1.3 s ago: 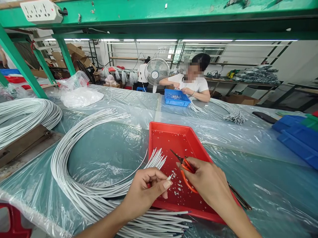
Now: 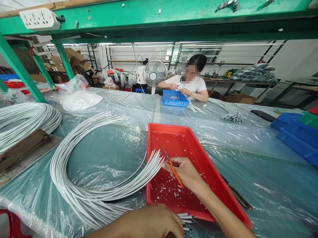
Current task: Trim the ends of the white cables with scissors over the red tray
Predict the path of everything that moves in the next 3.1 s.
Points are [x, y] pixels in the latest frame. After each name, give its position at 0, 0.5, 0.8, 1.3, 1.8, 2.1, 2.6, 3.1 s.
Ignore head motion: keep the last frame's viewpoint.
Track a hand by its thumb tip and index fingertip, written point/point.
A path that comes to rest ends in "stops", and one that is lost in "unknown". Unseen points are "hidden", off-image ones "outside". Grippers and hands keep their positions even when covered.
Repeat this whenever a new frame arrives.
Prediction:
orange-handled scissors: [172, 168] [177, 171] [190, 190] [185, 191] [187, 196] stops
white cable: [159, 167] [158, 171] [163, 175] [164, 177] [167, 184] [166, 184] [164, 181] [163, 182]
left hand: outside [162, 177]/[165, 168] [165, 178]/[168, 179] [166, 180]/[172, 187] [168, 185]/[167, 204] [169, 187]/[169, 195] [165, 184]/[166, 201] [165, 185]/[167, 190]
right hand: [161, 164]/[170, 172] [161, 167]/[169, 176] [171, 181]/[178, 185] [172, 186]/[195, 194] [173, 189]/[197, 196] [172, 192]/[199, 199] [170, 188]/[197, 200] [169, 193]/[197, 202]

